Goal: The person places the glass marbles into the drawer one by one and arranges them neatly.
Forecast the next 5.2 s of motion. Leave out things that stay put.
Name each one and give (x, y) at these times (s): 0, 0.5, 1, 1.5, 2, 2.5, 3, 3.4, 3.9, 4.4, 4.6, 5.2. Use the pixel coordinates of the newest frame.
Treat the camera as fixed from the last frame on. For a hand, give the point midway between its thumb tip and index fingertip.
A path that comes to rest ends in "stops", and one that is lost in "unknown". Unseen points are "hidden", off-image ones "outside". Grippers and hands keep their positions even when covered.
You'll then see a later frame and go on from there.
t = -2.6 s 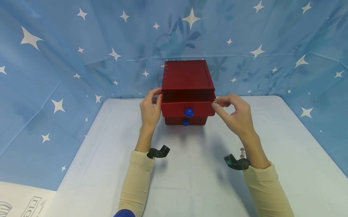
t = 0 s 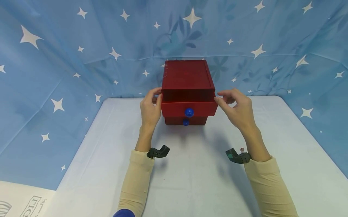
right hand: (221, 97) (221, 99) (221, 102) (222, 105) (223, 108) (223, 111) (222, 113) (222, 116) (223, 118) (224, 119) (224, 121) (228, 125)

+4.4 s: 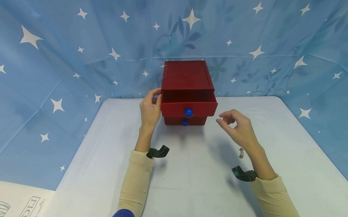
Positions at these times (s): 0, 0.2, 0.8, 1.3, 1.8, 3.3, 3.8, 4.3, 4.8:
right hand: (223, 120) (224, 121) (228, 125) (230, 129) (234, 132) (243, 144) (245, 147) (245, 149) (244, 151)

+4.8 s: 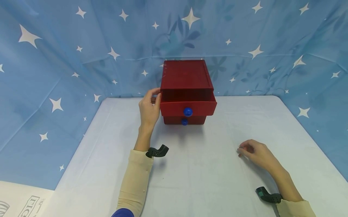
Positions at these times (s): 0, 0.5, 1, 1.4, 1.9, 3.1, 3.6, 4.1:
amber glass marble: hidden (240, 150) (239, 149) (240, 149) (239, 149) (239, 142) (238, 139) (237, 137)
right hand: (243, 150) (242, 150) (242, 150) (242, 150) (243, 148) (242, 142) (241, 141) (240, 138)

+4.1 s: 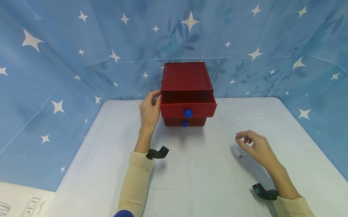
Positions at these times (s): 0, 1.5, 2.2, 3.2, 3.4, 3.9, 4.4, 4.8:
amber glass marble: (237, 138) (232, 132) (230, 128) (224, 122) (223, 121) (221, 118) (219, 115) (218, 112)
right hand: (241, 140) (236, 134) (233, 131) (228, 124) (226, 123) (224, 120) (223, 118) (221, 114)

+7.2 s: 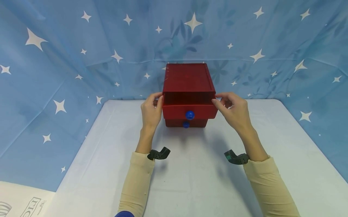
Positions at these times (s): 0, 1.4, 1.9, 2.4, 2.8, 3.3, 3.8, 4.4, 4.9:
right hand: (218, 98) (223, 101) (226, 104) (229, 107) (230, 109) (231, 112) (231, 115) stops

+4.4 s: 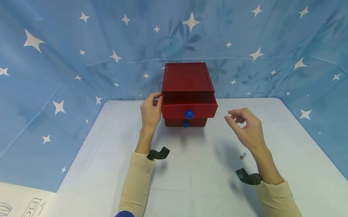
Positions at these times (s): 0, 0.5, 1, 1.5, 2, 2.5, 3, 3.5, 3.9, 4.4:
right hand: (231, 115) (232, 115) (232, 116) (232, 116) (233, 119) (232, 122) (235, 128) (239, 136) (240, 140) (242, 145)

